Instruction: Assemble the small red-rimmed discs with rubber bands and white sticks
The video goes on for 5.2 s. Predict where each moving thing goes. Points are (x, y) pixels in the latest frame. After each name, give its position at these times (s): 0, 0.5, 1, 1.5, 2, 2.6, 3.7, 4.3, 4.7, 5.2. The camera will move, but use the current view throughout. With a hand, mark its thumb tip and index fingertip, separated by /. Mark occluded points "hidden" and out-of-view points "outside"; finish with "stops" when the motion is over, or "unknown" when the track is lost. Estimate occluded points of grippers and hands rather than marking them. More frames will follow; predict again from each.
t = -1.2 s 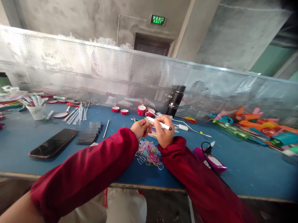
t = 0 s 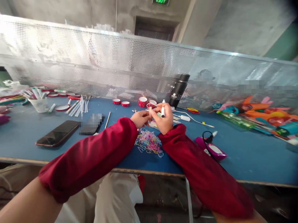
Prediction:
left hand: (152, 116)/(152, 119) (147, 111)/(147, 116) (148, 115)/(148, 118) (148, 115)/(148, 119) (147, 115)/(148, 118) (154, 118)/(150, 121) (151, 118)/(152, 118) stops
right hand: (151, 111)/(157, 107) (153, 109)/(158, 107) (153, 109)/(157, 107) (153, 110)/(157, 107) (153, 109)/(158, 107) (150, 112)/(155, 109) (164, 105)/(159, 101) (159, 109)/(159, 112) stops

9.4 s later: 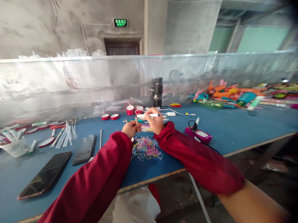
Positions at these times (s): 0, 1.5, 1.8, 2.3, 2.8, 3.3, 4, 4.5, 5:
left hand: (140, 125)/(141, 126) (139, 125)/(141, 126) (139, 125)/(141, 126) (140, 125)/(141, 126) (140, 125)/(141, 126) (140, 125)/(141, 125) (135, 123)/(137, 124) (134, 120)/(135, 121) (138, 121)/(137, 122)

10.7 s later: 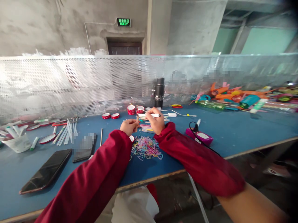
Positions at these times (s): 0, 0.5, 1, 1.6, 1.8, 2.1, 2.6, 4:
right hand: (147, 113)/(148, 116) (147, 111)/(144, 111) (137, 122)/(140, 119) (137, 123)/(140, 119) (136, 123)/(139, 120) (137, 123)/(139, 120) (146, 112)/(143, 112) (143, 114)/(145, 117)

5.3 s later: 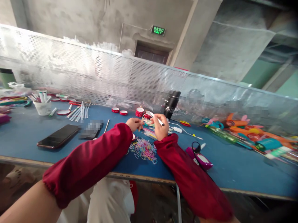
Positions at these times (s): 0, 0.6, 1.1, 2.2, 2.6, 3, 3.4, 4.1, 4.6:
white marker pen with black end: (157, 119) (152, 122) (152, 122) (152, 123) (151, 123) (150, 123) (150, 124) (154, 121) (152, 123)
right hand: (155, 116)/(154, 117) (142, 124)/(147, 122) (142, 125)/(147, 122) (144, 123)/(145, 123) (145, 122)/(144, 122) (145, 123)/(144, 124) (145, 124)/(145, 126) (151, 120)/(151, 119) (150, 120)/(149, 122)

